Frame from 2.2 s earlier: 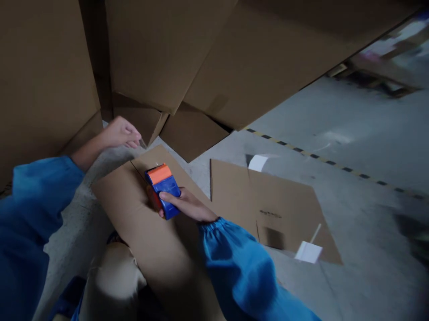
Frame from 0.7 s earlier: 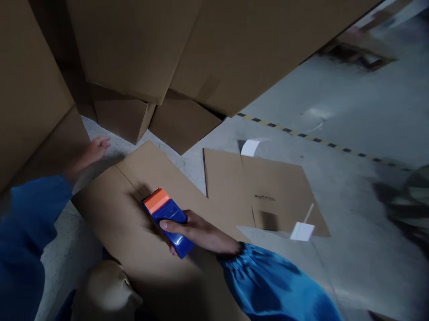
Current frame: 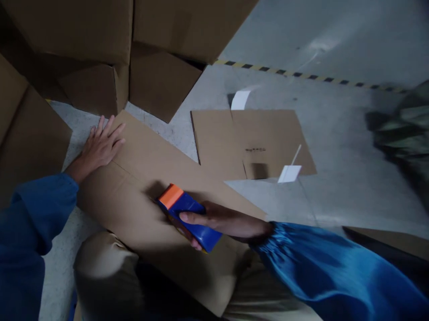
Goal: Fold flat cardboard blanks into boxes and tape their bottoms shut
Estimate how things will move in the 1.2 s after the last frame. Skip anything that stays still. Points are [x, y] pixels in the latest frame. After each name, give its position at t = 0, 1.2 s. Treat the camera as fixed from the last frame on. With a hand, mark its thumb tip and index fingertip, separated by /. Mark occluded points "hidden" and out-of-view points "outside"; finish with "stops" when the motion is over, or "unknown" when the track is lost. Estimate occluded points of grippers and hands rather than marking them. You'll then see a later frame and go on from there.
brown cardboard box: [166, 214] [157, 200]
blue and orange tape dispenser: [189, 217] [221, 228]
left hand: [123, 141]/[123, 125] [189, 180]/[192, 163]
right hand: [178, 217]/[183, 225] [208, 236]/[195, 215]

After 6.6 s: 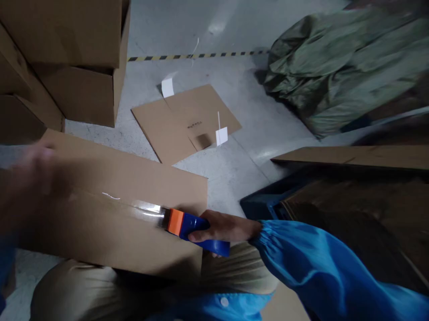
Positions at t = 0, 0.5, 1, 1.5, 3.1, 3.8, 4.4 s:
brown cardboard box: [111, 205] [113, 204] [122, 210] [128, 202] [153, 199] [350, 294] [350, 294]
blue and orange tape dispenser: [193, 229] [201, 230] [199, 231] [284, 260] [278, 263] [272, 301] [297, 315]
left hand: [48, 154]/[53, 142] [125, 184]/[123, 167] [166, 189]/[164, 172] [170, 187]/[167, 169] [215, 184]/[205, 172] [379, 311]/[305, 306] [388, 291]/[299, 275]
right hand: [187, 242]/[186, 232] [189, 239]/[182, 224] [186, 238]/[174, 217] [282, 279]/[285, 275] [291, 273]/[256, 270] outside/[261, 313] outside

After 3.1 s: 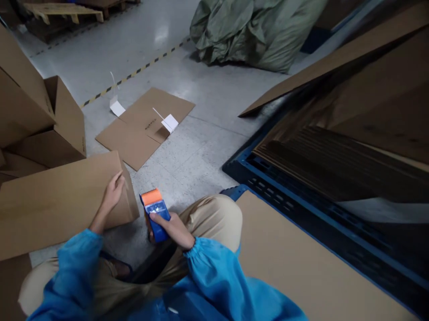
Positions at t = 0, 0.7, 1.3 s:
brown cardboard box: [67, 203] [77, 208] [77, 208]
blue and orange tape dispenser: [156, 214] [151, 241] [150, 241]
left hand: [125, 178]/[126, 171] [152, 216]/[145, 232] [150, 203]/[148, 215]
right hand: [147, 216]/[153, 225] [140, 253]/[149, 253] [139, 248]/[145, 251]

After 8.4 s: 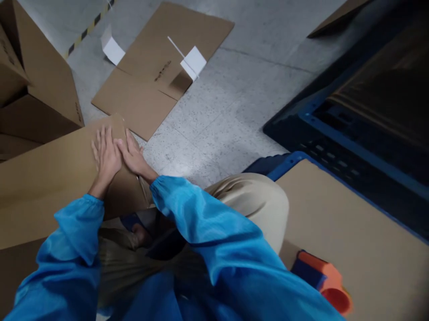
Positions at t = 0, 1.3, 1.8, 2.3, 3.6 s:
brown cardboard box: [67, 183] [75, 186] [81, 180] [91, 178] [78, 180]
left hand: [114, 143]/[109, 128] [144, 206]/[148, 206] [116, 128]/[108, 114] [121, 118]/[124, 122] [122, 121]/[120, 119]
right hand: [116, 140]/[123, 130] [175, 204]/[162, 201] [133, 231]/[143, 210] unknown

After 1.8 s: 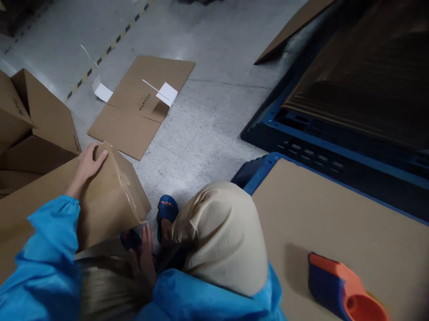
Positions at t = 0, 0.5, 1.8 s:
brown cardboard box: [79, 203] [89, 201] [77, 204]
left hand: [108, 155]/[102, 145] [113, 146]/[116, 149] [114, 148]/[113, 147]

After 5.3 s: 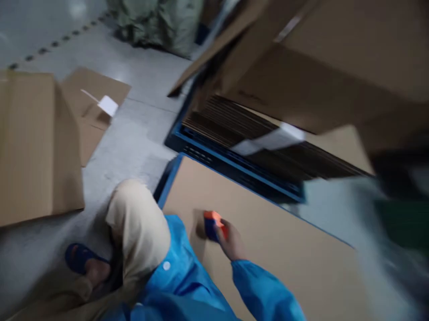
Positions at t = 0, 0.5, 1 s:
blue and orange tape dispenser: [214, 226] [219, 237] [34, 293]
right hand: [215, 224]/[217, 221] [204, 230]/[213, 241] [129, 247]/[148, 235]

